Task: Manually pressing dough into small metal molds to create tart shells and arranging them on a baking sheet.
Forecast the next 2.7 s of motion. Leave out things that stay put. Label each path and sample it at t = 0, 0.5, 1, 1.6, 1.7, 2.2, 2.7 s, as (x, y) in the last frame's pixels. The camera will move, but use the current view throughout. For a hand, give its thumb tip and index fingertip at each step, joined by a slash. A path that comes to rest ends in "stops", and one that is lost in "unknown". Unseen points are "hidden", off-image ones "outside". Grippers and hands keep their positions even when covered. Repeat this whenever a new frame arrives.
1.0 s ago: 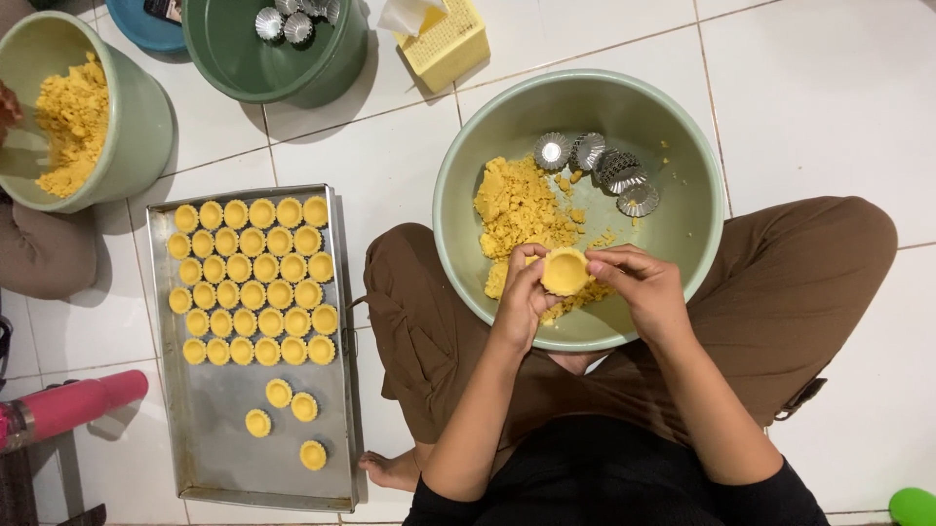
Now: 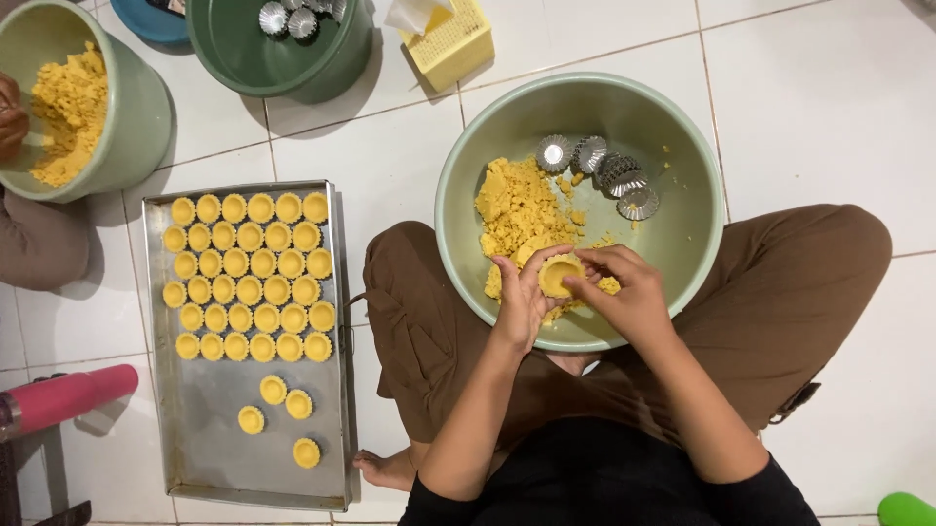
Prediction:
dough-lined fluted tart mold: (560, 275) (565, 295) (252, 357) (351, 314) (349, 311) (334, 399) (334, 399)
left hand: (486, 256)/(569, 244) (516, 261)/(579, 270) (268, 342)/(238, 353) (359, 306)/(332, 304) (357, 303)/(331, 303) (431, 252)/(407, 246) (571, 172)/(562, 142)
right hand: (569, 281)/(580, 252) (577, 254)/(579, 222) (546, 318)/(575, 246) (628, 326)/(644, 335) (635, 323)/(646, 325) (589, 339)/(601, 335) (600, 348)/(603, 340)

